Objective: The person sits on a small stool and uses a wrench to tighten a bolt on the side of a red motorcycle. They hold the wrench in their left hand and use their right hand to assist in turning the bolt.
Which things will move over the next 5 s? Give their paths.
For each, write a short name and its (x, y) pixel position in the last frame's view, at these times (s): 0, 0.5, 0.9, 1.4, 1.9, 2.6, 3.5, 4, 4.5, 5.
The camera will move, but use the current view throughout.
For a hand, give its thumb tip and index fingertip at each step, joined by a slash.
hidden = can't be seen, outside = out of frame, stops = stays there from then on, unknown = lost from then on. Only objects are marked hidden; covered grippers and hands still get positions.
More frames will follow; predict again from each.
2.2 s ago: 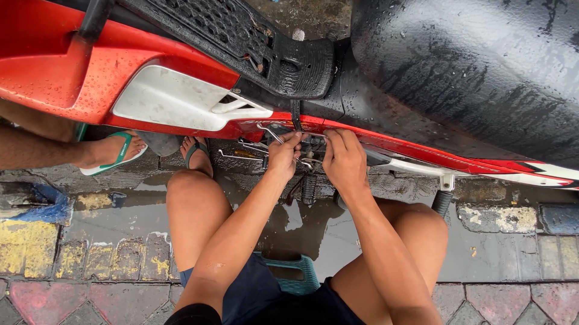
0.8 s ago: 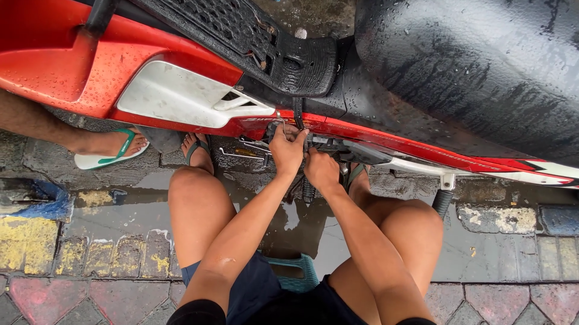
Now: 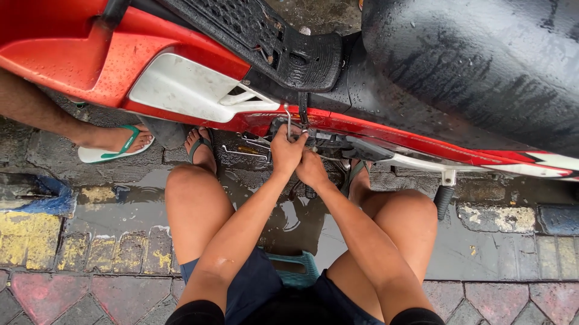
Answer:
long silver offset ring wrench: (289, 135) (276, 149) (287, 145) (292, 137) (289, 134) (284, 133) (281, 133) (279, 134) (269, 136) (284, 137)
small silver wrench: (311, 151) (313, 158) (326, 147) (325, 133) (324, 129) (321, 129) (320, 133) (313, 134) (312, 138) (324, 136)
left hand: (306, 134)/(299, 132) (289, 141)/(289, 139) (299, 136)/(299, 139) (306, 126)/(305, 124) (303, 124)/(302, 123) (296, 123)/(295, 123) (299, 123)/(295, 125) (293, 124)/(293, 123) (285, 126)/(283, 128) (302, 131)/(300, 127)
right hand: (292, 155)/(293, 159) (322, 162)/(318, 156) (331, 152)/(331, 146) (328, 135)/(329, 132) (328, 132)/(328, 130) (324, 129)/(325, 128) (325, 136)/(328, 135) (317, 138)/(315, 135) (321, 141)/(318, 140) (327, 140)/(329, 139)

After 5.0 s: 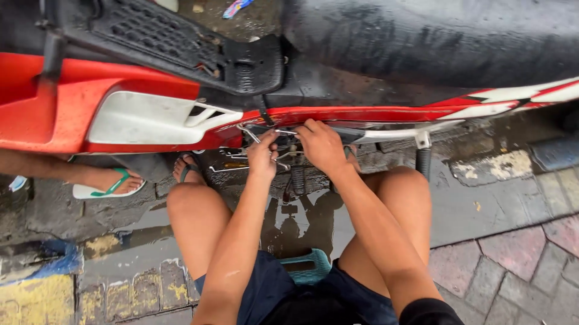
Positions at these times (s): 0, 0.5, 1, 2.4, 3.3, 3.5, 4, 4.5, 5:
long silver offset ring wrench: (261, 144) (260, 142) (259, 141) (254, 137) (226, 155) (220, 164) (225, 160) (221, 159) (213, 162)
small silver wrench: (294, 133) (291, 127) (291, 126) (281, 130) (283, 129) (288, 132) (284, 131) (292, 127) (282, 132)
left hand: (275, 133)/(273, 130) (273, 128)/(273, 128) (273, 126)/(273, 128) (274, 125)/(267, 128) (240, 144)/(241, 145) (233, 151)/(234, 154) (239, 149)/(240, 151) (232, 146)/(235, 147) (224, 149)/(227, 150)
right hand: (298, 135)/(299, 134) (292, 128)/(296, 127) (292, 125)/(292, 125) (279, 131)/(285, 133) (289, 138)/(288, 130) (291, 133)/(293, 127) (283, 132)/(288, 130) (286, 130)/(304, 131) (282, 133)/(277, 148)

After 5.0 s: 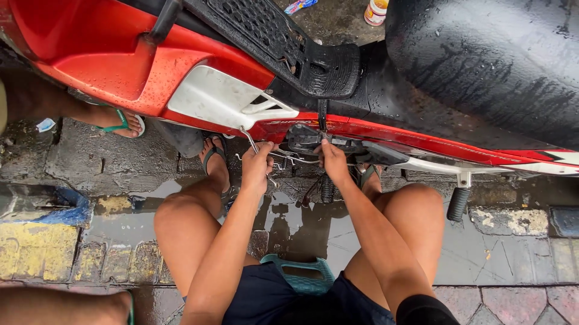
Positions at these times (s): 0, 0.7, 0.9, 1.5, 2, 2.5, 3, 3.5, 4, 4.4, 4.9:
long silver offset ring wrench: (258, 153) (286, 148) (298, 147) (286, 147) (294, 147) (302, 145) (290, 146) (287, 148) (301, 147) stops
small silver wrench: (324, 139) (340, 139) (342, 139) (317, 153) (334, 143) (339, 139) (320, 146) (322, 153) (339, 144) (343, 142) (350, 138)
left hand: (272, 143)/(273, 145) (302, 142)/(306, 138) (306, 145)/(313, 131) (294, 143)/(305, 131) (308, 142)/(313, 136) (316, 139)/(319, 131) (302, 141)/(307, 133) (304, 142)/(302, 140) (320, 138)/(317, 137) stops
right hand: (325, 140)/(315, 153) (338, 143)/(348, 147) (339, 141)/(350, 146) (321, 156)/(313, 164) (336, 147)/(340, 147) (338, 141)/(346, 143) (321, 147)/(310, 155) (329, 157)/(327, 156) (343, 147)/(343, 144) (345, 144)/(344, 141) (358, 141)/(360, 139)

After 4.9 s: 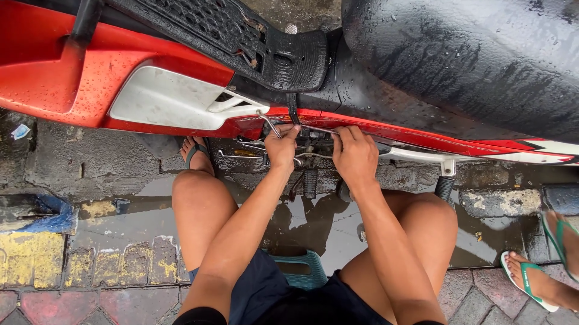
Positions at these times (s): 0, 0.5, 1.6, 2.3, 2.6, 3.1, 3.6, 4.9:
long silver offset ring wrench: (280, 137) (279, 137) (260, 138) (267, 141) (281, 139) (277, 138) (275, 135) (281, 139)
small silver wrench: (326, 131) (314, 144) (295, 127) (303, 140) (324, 134) (324, 131) (308, 141) (322, 130)
left hand: (297, 126)/(293, 127) (295, 126)/(290, 127) (273, 131)/(271, 120) (282, 131)/(280, 128) (298, 126)/(297, 124) (295, 124)/(293, 125) (295, 123)/(290, 124) (297, 127)/(296, 125)
right hand: (334, 134)/(336, 131) (316, 150)/(317, 143) (298, 130)/(304, 128) (311, 150)/(313, 147) (329, 140)/(333, 136) (329, 135)/(337, 134) (311, 145)/(312, 147) (331, 135)/(332, 133)

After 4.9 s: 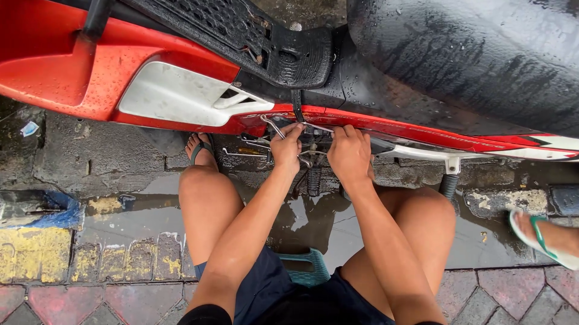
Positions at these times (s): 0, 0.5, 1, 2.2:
small silver wrench: (326, 129) (317, 134) (305, 145) (318, 132)
right hand: (334, 134)/(335, 132) (319, 138)/(321, 143) (312, 157)/(309, 149) (325, 136)/(326, 130)

